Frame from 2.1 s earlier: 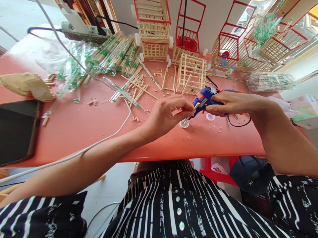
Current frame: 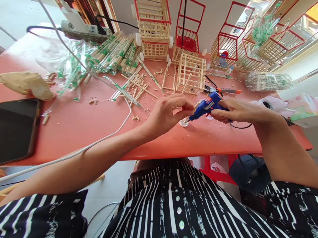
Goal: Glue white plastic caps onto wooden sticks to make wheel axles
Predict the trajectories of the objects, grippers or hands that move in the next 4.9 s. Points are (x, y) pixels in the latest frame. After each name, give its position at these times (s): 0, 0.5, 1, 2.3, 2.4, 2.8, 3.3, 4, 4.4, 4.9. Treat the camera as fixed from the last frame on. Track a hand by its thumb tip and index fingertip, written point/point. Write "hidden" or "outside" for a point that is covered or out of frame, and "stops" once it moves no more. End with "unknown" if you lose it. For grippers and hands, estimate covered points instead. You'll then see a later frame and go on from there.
blue hot glue gun: (208, 106) (211, 115) (215, 121) (236, 100) (236, 101) (241, 104) stops
left hand: (193, 110)/(192, 114) (192, 110)/(191, 113) (193, 111)/(191, 114) (194, 112)/(192, 116) (194, 112)/(192, 115) (194, 112)/(191, 115) (195, 111)/(193, 113) (180, 123)/(182, 121) (178, 124)/(177, 125) (181, 106)/(179, 108)
right hand: (209, 115)/(217, 118) (209, 123)/(224, 128) (212, 129)/(213, 130) (233, 107)/(237, 93) (233, 108)/(237, 92) (241, 97)/(240, 89) (194, 108)/(192, 105) (193, 107)/(196, 112) (192, 109)/(197, 114) (193, 106)/(195, 111)

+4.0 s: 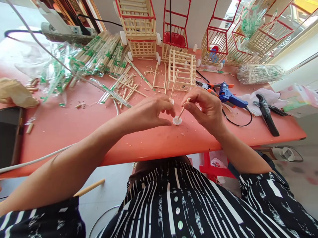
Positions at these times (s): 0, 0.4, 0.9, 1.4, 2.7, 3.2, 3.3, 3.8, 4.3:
left hand: (172, 121)/(175, 118) (171, 122)/(171, 123) (171, 104)/(169, 105) (152, 65)/(142, 74) (164, 102)/(163, 104) (161, 99)/(162, 101) (160, 99)/(162, 101) (154, 97)/(163, 96) (152, 96)/(161, 97)

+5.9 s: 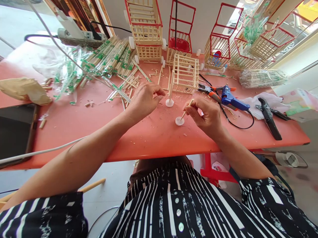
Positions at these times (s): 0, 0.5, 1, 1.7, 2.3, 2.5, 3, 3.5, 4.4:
wooden stick with white cap: (171, 89) (172, 90) (175, 92) (179, 100) (178, 101) (178, 101) (178, 101) (178, 101) (171, 89)
left hand: (161, 97)/(165, 97) (170, 96)/(171, 93) (175, 98)/(173, 100) (180, 106)/(177, 109) (172, 106)/(176, 103) (166, 106)/(173, 104) (171, 113)/(169, 112) (171, 107)/(175, 105) (170, 95)/(170, 97)
right hand: (185, 107)/(189, 115) (185, 107)/(189, 115) (185, 107)/(190, 115) (184, 109)/(184, 113) (185, 108)/(184, 113) (185, 108)/(183, 113) (184, 109)/(179, 113) (184, 110)/(182, 114) (184, 110)/(181, 116)

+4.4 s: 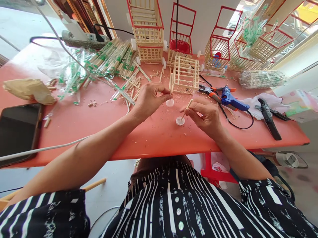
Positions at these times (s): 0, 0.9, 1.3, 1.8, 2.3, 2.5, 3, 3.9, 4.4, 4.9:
left hand: (171, 96)/(170, 97) (165, 96)/(168, 86) (168, 86)/(170, 89) (178, 86)/(167, 106) (177, 88)/(166, 107) (177, 90)/(165, 108) (177, 102)/(176, 110) (172, 105)/(159, 109) (185, 110)/(165, 120) (182, 111)/(165, 122)
right hand: (184, 110)/(181, 115) (184, 110)/(183, 115) (185, 109)/(184, 115) (185, 110)/(184, 116) (186, 110)/(186, 117) (186, 110)/(186, 116) (186, 110)/(186, 117) (187, 111)/(186, 117) (187, 111)/(188, 118) (186, 111)/(188, 119)

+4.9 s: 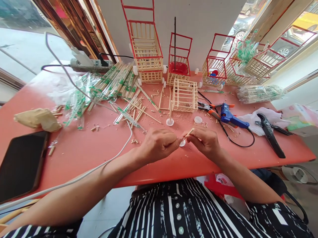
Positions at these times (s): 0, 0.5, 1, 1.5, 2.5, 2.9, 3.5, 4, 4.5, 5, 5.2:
left hand: (181, 137)/(165, 149) (177, 130)/(161, 144) (178, 133)/(162, 145) (178, 133)/(163, 146) (177, 131)/(161, 143) (177, 131)/(161, 143) (177, 132)/(161, 143) (177, 132)/(161, 144) (177, 131)/(161, 143) (177, 130)/(161, 142) (178, 132)/(165, 140)

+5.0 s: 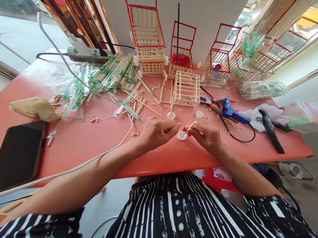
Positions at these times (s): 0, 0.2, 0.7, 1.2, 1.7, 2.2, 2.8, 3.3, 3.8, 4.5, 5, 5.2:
left hand: (179, 123)/(163, 134) (179, 126)/(166, 132) (182, 138)/(179, 137) (182, 138)/(179, 138) (181, 138)/(179, 137) stops

